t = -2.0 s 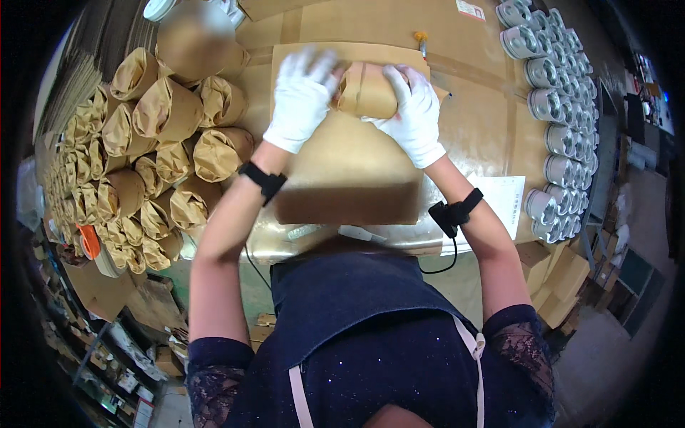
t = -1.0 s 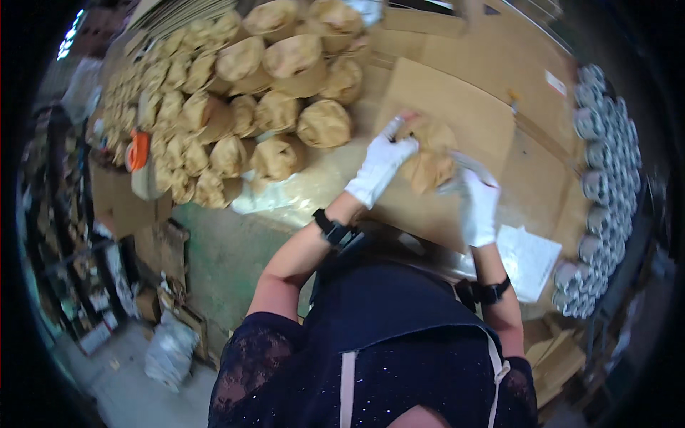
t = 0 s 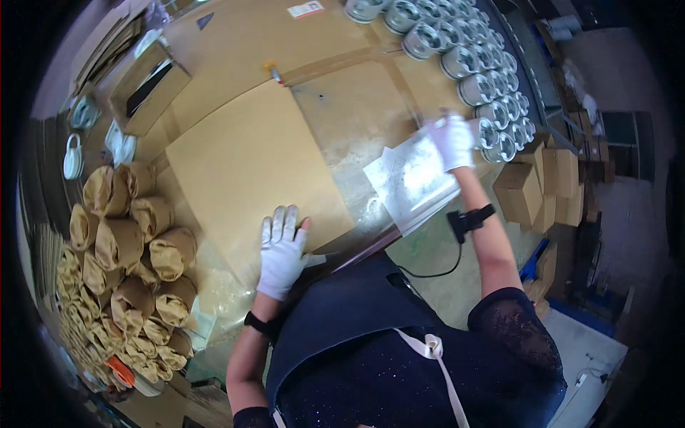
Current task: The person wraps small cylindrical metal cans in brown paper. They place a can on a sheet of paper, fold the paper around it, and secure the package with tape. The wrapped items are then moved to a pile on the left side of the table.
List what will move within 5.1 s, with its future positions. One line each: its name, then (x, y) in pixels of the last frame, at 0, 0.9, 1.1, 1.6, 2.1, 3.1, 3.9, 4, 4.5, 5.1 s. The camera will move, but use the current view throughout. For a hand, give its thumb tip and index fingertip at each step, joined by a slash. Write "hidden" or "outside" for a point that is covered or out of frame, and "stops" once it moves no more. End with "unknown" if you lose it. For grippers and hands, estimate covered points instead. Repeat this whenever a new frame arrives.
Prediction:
silver metal can: (482, 134) (278, 218) hidden hidden hidden hidden hidden hidden hidden hidden
brown wrapping paper: (257, 177) (255, 174) (255, 166) (262, 153) (250, 139) (246, 300) (188, 334) stops
silver metal can: hidden (496, 147) (496, 147) (496, 147) (496, 147) (496, 147) (496, 147) (496, 118) (449, 144) (257, 178)
left hand: (310, 254)/(307, 221) (278, 239)/(273, 229) (249, 176)/(244, 167) (261, 160)/(238, 134) (215, 144)/(212, 134) (230, 317)/(222, 300) (312, 254)/(309, 223) (306, 254)/(305, 228) (325, 249)/(323, 224) (249, 190)/(245, 179)
right hand: (429, 122)/(442, 117) (270, 203)/(273, 203) (277, 175)/(277, 139) (282, 169)/(260, 125) (265, 159)/(253, 119) (282, 172)/(279, 173) (427, 125)/(437, 123) (477, 124)/(490, 129) (445, 148)/(452, 140) (274, 171)/(292, 153)

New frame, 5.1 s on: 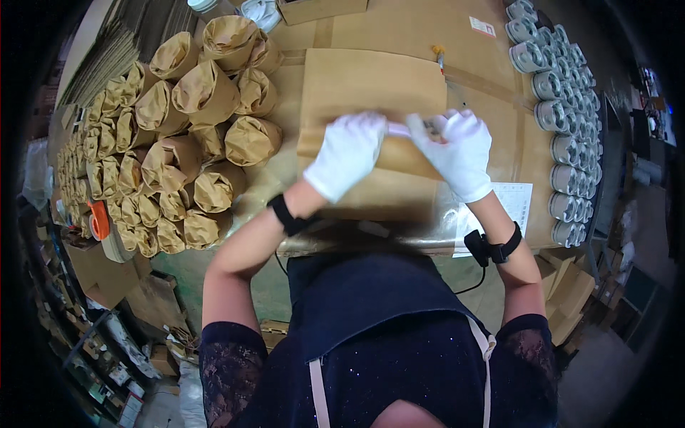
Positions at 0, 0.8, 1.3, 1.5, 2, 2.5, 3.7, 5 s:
brown wrapping paper: (372, 118) (394, 103) (400, 110) (394, 108) (334, 160) (121, 209) hidden (107, 213)
brown wrapping paper: hidden (392, 153) (392, 153) (392, 153) (392, 153) (392, 153) (392, 153) (403, 130)
left hand: (379, 133)/(381, 123) (376, 104)/(372, 79) (394, 92)/(373, 80) (388, 97)/(359, 84) (311, 163)/(306, 134) (104, 227)/(112, 215) (359, 220)/(380, 196) (389, 153)/(398, 117)
right hand: (410, 134)/(432, 131) (394, 119)/(416, 76) (414, 128)/(426, 90) (421, 111)/(426, 96) (404, 135)/(408, 118) (406, 140)/(406, 126) (553, 219)/(560, 214) (407, 157)/(406, 115)

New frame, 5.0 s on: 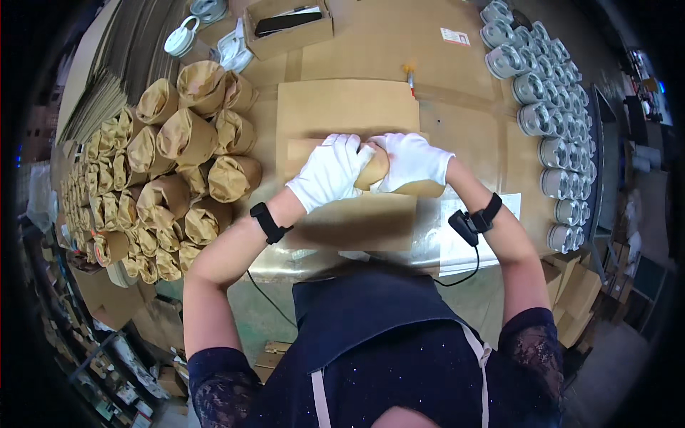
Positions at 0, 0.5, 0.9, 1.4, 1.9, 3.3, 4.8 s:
brown wrapping paper: (362, 160) (360, 120) (372, 127) (336, 128) (192, 273) hidden (123, 247)
brown wrapping paper: hidden (347, 182) (347, 182) (347, 182) (347, 182) (347, 182) (357, 122)
left hand: (360, 180)/(363, 144) (335, 125)/(332, 104) (363, 115)/(335, 109) (344, 136)/(306, 112) (167, 291)/(169, 267) (356, 242)/(374, 222) (351, 126)/(340, 92)
right hand: (377, 182)/(374, 140) (364, 142)/(379, 94) (391, 145)/(393, 110) (350, 163)/(348, 133) (393, 168)/(387, 160) (543, 189)/(554, 189) (371, 144)/(375, 94)

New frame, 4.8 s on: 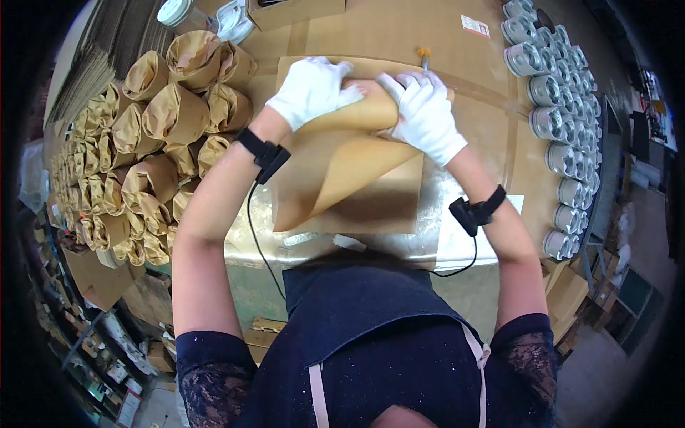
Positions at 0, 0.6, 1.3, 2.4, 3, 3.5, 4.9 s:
brown wrapping paper: (364, 106) (369, 103) (347, 116) (128, 232) stops
silver metal can: (547, 122) (547, 122) (547, 122) (547, 122) (547, 161) (353, 197) hidden
brown wrapping paper: (337, 171) (337, 171) (337, 171) (337, 171) (337, 171) (355, 142) (382, 108)
left hand: (356, 111)/(347, 72) (351, 94)/(330, 85) (337, 125)/(309, 97) (358, 225)/(373, 204) (356, 233)/(373, 218) (333, 221)/(338, 208) (366, 101)/(343, 87)
right hand: (376, 131)/(386, 78) (377, 130)/(385, 90) (366, 177)/(361, 159) (427, 170)/(427, 159) (538, 158)/(546, 158) (357, 165)/(346, 163) (395, 128)/(406, 90)

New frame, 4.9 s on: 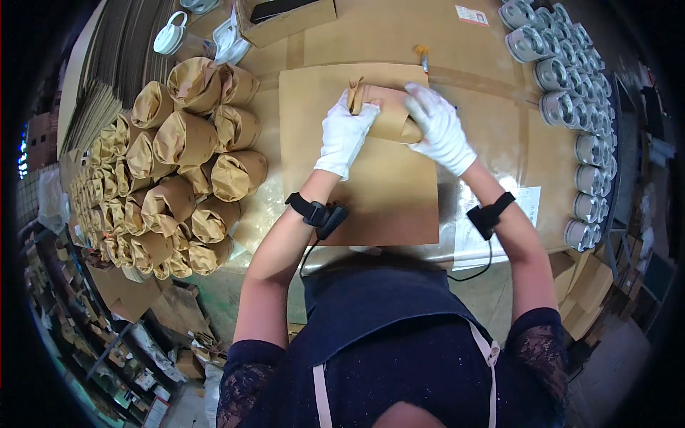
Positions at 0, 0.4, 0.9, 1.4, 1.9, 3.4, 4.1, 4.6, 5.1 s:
brown wrapping paper: (385, 112) (347, 119) (215, 265) (169, 249) stops
brown wrapping paper: (369, 182) (369, 182) (369, 182) (369, 182) (369, 182) (358, 141) (365, 111) (379, 112) (334, 132)
left hand: (371, 106)/(347, 93) (354, 126)/(309, 110) (202, 274)/(199, 250) (288, 228)/(277, 206) (373, 240)/(387, 213) (347, 121)/(343, 117) (346, 126)/(335, 96) (366, 104)/(350, 105) (330, 136)/(311, 114)
right hand: (402, 130)/(408, 91) (364, 154)/(354, 129) (386, 173)/(381, 163) (387, 175)/(381, 163) (546, 103)/(561, 106) (364, 145)/(385, 115) (372, 131)/(386, 79) (400, 124)/(403, 91) (361, 161)/(341, 147)

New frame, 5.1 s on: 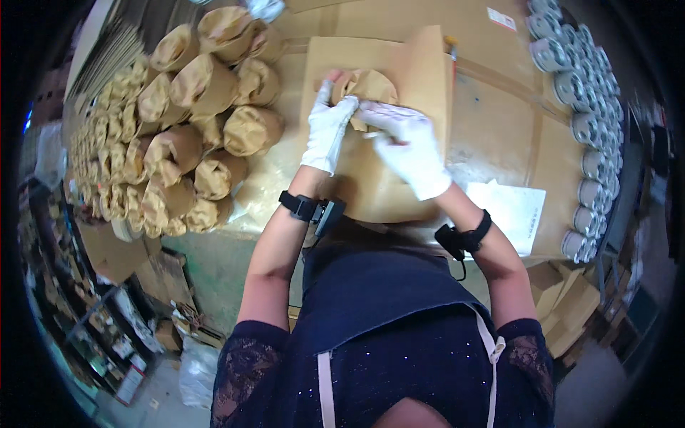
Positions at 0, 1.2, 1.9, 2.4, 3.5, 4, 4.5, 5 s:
brown wrapping paper: (366, 96) (245, 202) stops
silver metal can: (584, 127) (584, 127) (545, 125) (392, 160) hidden hidden hidden hidden
brown wrapping paper: (380, 160) (380, 160) (377, 130) (378, 119) (399, 82) (403, 88) (346, 144) (230, 117)
left hand: (356, 104)/(339, 82) (363, 209)/(377, 194) (391, 204)/(399, 193) (372, 165)/(379, 151) (367, 66)/(359, 53) (397, 90)/(366, 75) (322, 143)/(318, 118) (205, 134)/(192, 128)
right hand: (387, 130)/(370, 112) (540, 118)/(544, 116) (545, 124)/(546, 124) (396, 136)/(406, 144) (401, 107)/(421, 65) (432, 99)/(434, 81) (400, 132)/(388, 117) (416, 145)/(411, 142)

